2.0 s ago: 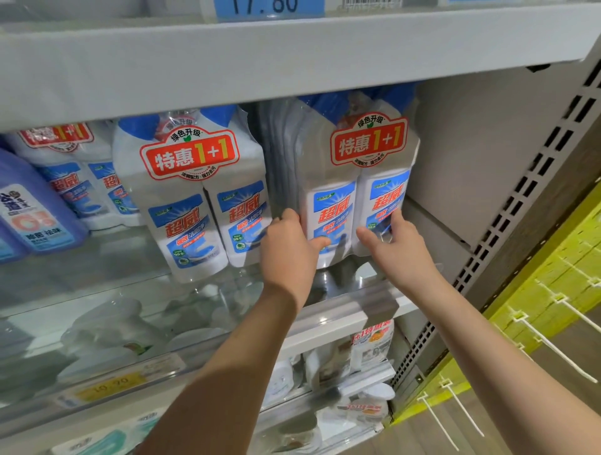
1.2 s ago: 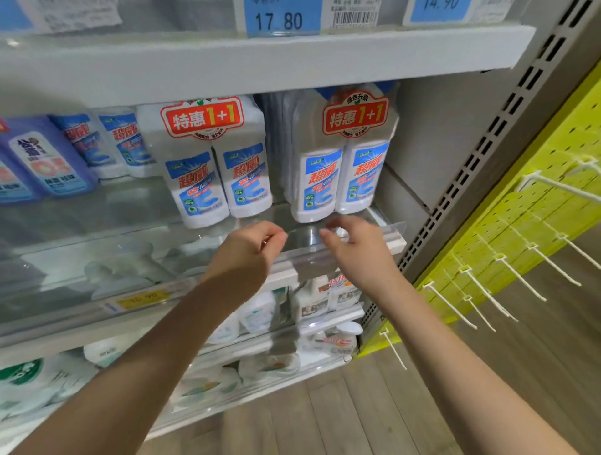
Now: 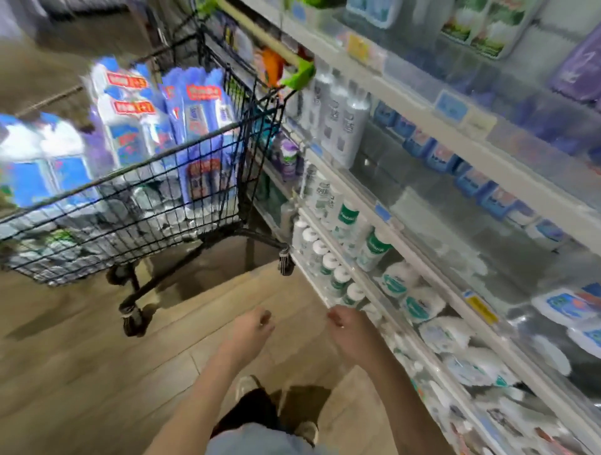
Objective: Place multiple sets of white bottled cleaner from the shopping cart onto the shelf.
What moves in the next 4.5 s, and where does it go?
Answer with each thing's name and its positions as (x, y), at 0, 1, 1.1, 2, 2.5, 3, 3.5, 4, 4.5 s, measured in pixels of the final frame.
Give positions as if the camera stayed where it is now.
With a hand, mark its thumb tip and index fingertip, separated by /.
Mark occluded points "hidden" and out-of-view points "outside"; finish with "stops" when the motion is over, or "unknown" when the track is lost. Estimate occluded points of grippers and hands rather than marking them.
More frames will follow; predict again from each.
white cleaner twin pack: (134, 131) (134, 131) (134, 131) (132, 130) (129, 89) (149, 90) (161, 85) (166, 82) (188, 94)
white cleaner twin pack: (122, 86) (122, 86) (122, 86) (122, 86) (122, 86) (121, 107) (130, 108) (97, 76) (95, 46)
left hand: (274, 318)/(270, 312) (117, 164)/(116, 166) (117, 154)/(115, 156) (130, 122)/(114, 121) (108, 89)/(99, 76) (122, 106)/(107, 104) (130, 108)/(115, 110) (96, 70)/(81, 70) (88, 36)/(74, 36)
right hand: (325, 318)/(322, 309) (153, 150)/(162, 139) (157, 144)/(167, 137) (157, 130)/(168, 123) (125, 86)/(147, 86) (151, 95)/(155, 77) (160, 86)/(168, 74) (157, 81)/(178, 77) (179, 88)/(201, 85)

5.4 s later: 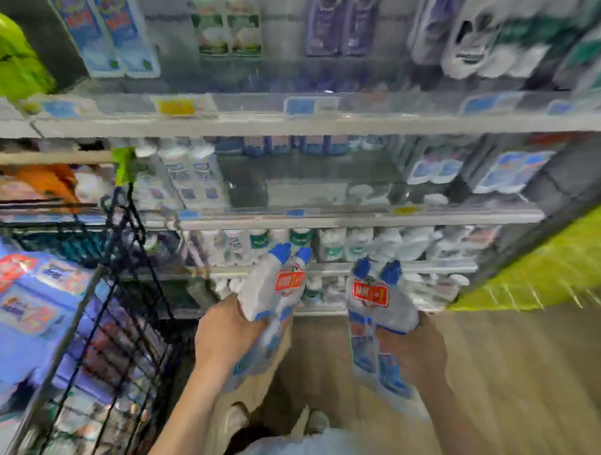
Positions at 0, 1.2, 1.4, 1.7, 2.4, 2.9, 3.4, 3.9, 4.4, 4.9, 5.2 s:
white cleaner twin pack: (380, 333) (580, 210) (587, 190) (564, 173) (533, 166) (540, 171) (537, 168) stops
white cleaner twin pack: (268, 310) (515, 175) (523, 172) (504, 175) (479, 175) (462, 171) (459, 165) (448, 163) (454, 157) (452, 157) (458, 161)
left hand: (266, 316)/(248, 313) (465, 205)/(460, 187) (470, 201)/(478, 175) (458, 197)/(471, 173) (443, 195)/(453, 175) (446, 189)/(438, 172) (451, 181)/(434, 164) (434, 182)/(429, 174) (429, 183)/(418, 176) (433, 181)/(420, 173) (481, 192)/(475, 179)
right hand: (379, 329)/(392, 319) (569, 237)/(599, 210) (576, 215)/outside (555, 192)/(586, 161) (543, 183)/(556, 157) (543, 186)/(552, 162) (543, 170)/(550, 157) (533, 179)/(552, 173) (453, 186)/(475, 163) (458, 177)/(468, 165) (528, 185)/(536, 177)

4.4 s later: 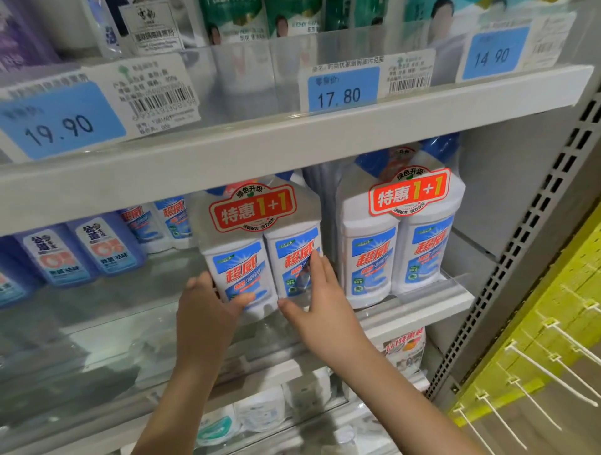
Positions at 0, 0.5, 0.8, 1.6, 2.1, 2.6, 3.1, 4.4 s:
white cleaner twin pack: (399, 225) (399, 225) (399, 225) (406, 219) (415, 225) (415, 225) (415, 225) hidden
left hand: (251, 294)/(227, 286) (256, 290)/(233, 279) (325, 300)/(312, 273) (371, 277)/(348, 246) (363, 293)/(364, 272) outside unknown
right hand: (277, 297)/(308, 241) (277, 280)/(299, 246) (399, 268)/(409, 246) (411, 253)/(425, 220) (408, 272)/(408, 265) outside unknown

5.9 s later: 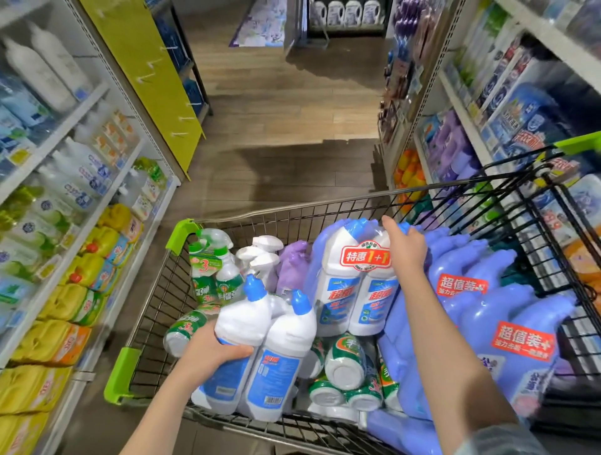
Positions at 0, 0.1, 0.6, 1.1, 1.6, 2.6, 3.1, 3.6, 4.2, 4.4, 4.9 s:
white cleaner twin pack: (258, 352) (262, 354) (251, 346) (148, 384) hidden hidden hidden hidden hidden hidden hidden
white cleaner twin pack: (359, 279) (360, 278) (368, 273) (447, 342) hidden hidden hidden hidden hidden hidden hidden
left hand: (252, 355)/(243, 326) (256, 354)/(246, 323) (254, 336)/(233, 306) (217, 311)/(194, 265) outside/(390, 382) unknown
right hand: (388, 218)/(391, 234) (386, 217)/(392, 233) (420, 213)/(420, 234) outside/(600, 317) unknown

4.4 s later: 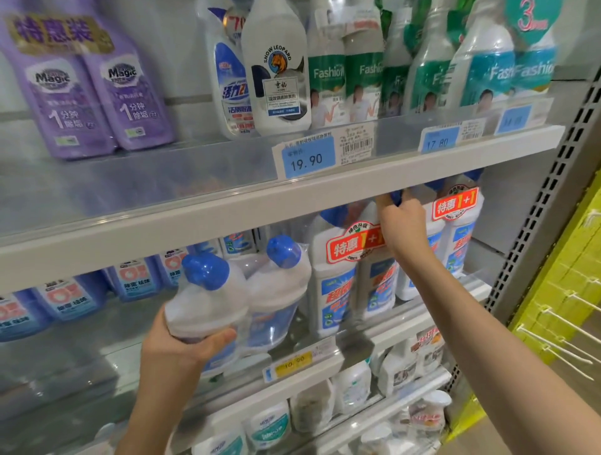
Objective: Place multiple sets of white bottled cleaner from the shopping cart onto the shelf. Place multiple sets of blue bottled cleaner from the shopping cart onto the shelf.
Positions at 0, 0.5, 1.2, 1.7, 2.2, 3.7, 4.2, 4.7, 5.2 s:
white cleaner twin pack: (239, 305) (236, 299) (241, 300) (240, 299) (243, 299) (203, 339) hidden hidden hidden
white cleaner twin pack: (357, 265) (347, 270) (333, 283) (333, 283) (333, 283) (333, 283) hidden hidden hidden
left hand: (234, 339)/(199, 298) (228, 314)/(212, 287) (231, 312)/(222, 287) (224, 351)/(216, 334) (226, 359)/(220, 337) unknown
right hand: (379, 187)/(378, 197) (370, 202)/(386, 190) (303, 306)/(311, 291) (289, 301)/(298, 281) (293, 299)/(301, 273) outside unknown

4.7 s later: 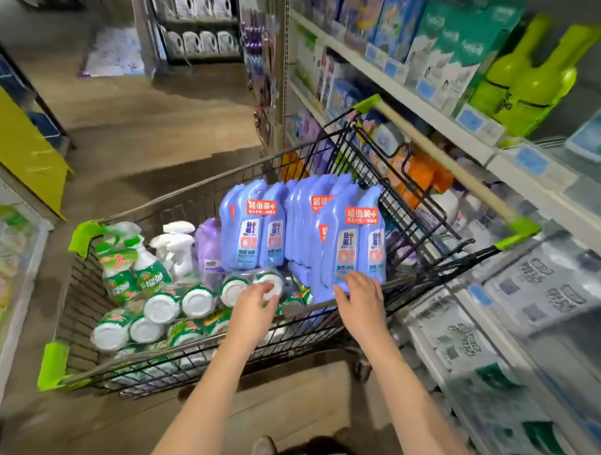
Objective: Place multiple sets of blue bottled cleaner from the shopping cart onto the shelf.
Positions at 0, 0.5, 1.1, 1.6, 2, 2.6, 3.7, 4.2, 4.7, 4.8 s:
blue cleaner twin pack: (355, 239) (355, 239) (356, 237) (359, 238) (356, 236) (327, 223) (325, 218) (338, 213) (366, 197) (387, 200)
blue cleaner twin pack: (258, 228) (258, 228) (258, 228) (258, 228) (258, 228) (258, 228) (263, 230) (267, 228) (277, 185) (291, 182)
left hand: (276, 296)/(271, 287) (327, 257)/(325, 252) (353, 236)/(333, 241) (357, 236)/(338, 228) (353, 237)/(341, 228) (311, 217)/(305, 203) (262, 227)/(244, 216) (263, 226)/(251, 211) (264, 192)/(251, 170) (275, 190)/(263, 163)
right hand: (336, 285)/(341, 286) (354, 270)/(359, 266) (367, 258)/(372, 243) (363, 260)/(360, 239) (363, 257)/(366, 241) (338, 217)/(338, 217) (319, 209)/(341, 214) (336, 206)/(355, 206) (364, 189)/(387, 195) (387, 200)/(409, 197)

